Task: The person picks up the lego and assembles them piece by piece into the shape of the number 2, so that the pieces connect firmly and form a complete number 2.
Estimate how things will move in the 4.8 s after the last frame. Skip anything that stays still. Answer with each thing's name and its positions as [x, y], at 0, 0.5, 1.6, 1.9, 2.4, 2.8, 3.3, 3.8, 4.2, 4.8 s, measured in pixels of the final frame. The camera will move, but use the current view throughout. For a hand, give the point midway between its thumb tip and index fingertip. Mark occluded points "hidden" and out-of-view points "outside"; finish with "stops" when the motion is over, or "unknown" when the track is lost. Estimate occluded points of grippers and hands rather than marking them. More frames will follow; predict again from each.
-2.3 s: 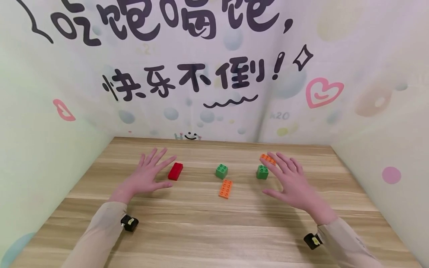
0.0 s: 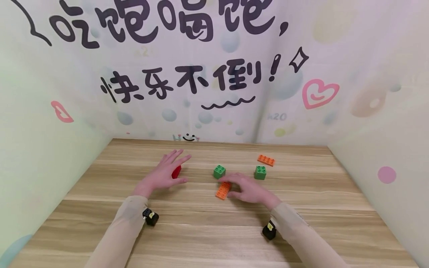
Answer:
flat orange lego plate: [223, 191] [224, 190] [226, 189] [225, 190] [226, 190] [227, 191] [228, 194] [228, 197] stops
left hand: [188, 168] [190, 167] [198, 164] [199, 165] unknown
right hand: [222, 188] [224, 188] [230, 188] [231, 189] [231, 190] [232, 191] [234, 194] [234, 198] stops

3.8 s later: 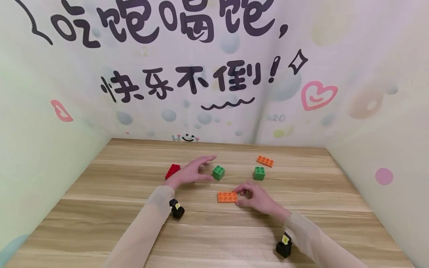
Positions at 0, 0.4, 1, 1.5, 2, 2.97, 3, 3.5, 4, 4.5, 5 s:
square green lego brick: [219, 173] [219, 173] [219, 173] [218, 173] [218, 173] [216, 173] [216, 173] [214, 174] [212, 176] [212, 179] [213, 182]
left hand: [214, 167] [216, 168] [217, 169] [219, 170] [218, 171] [217, 171] [216, 171] [215, 172] [213, 174] [212, 178] [214, 181]

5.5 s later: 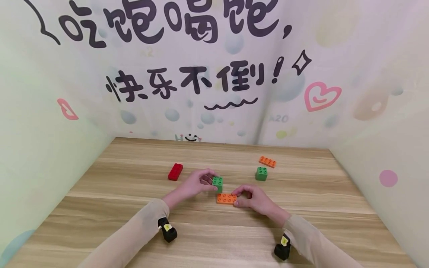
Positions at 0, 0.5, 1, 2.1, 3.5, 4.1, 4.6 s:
square green lego brick: [217, 184] [219, 186] [220, 188] [221, 192] stops

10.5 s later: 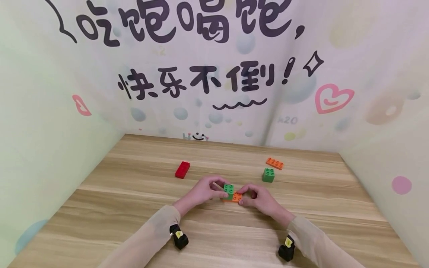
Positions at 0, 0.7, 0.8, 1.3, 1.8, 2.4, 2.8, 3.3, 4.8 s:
left hand: [229, 189] [220, 190] [216, 187] [200, 173] [186, 163] [181, 161] [182, 163] [183, 166] [185, 171]

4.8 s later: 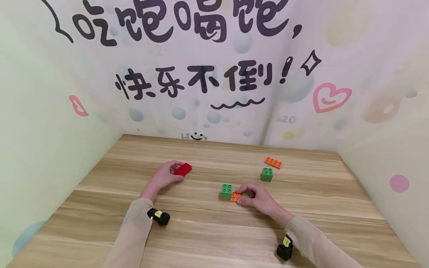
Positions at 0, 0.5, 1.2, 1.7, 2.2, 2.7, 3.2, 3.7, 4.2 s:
long red lego brick: [183, 170] [184, 171] [184, 173] [183, 173] [185, 172] [188, 169] [193, 168] [201, 168] [209, 170]
left hand: [183, 171] [185, 172] [181, 174] [181, 174] [183, 173] [184, 170] [189, 169] [196, 169] [205, 172]

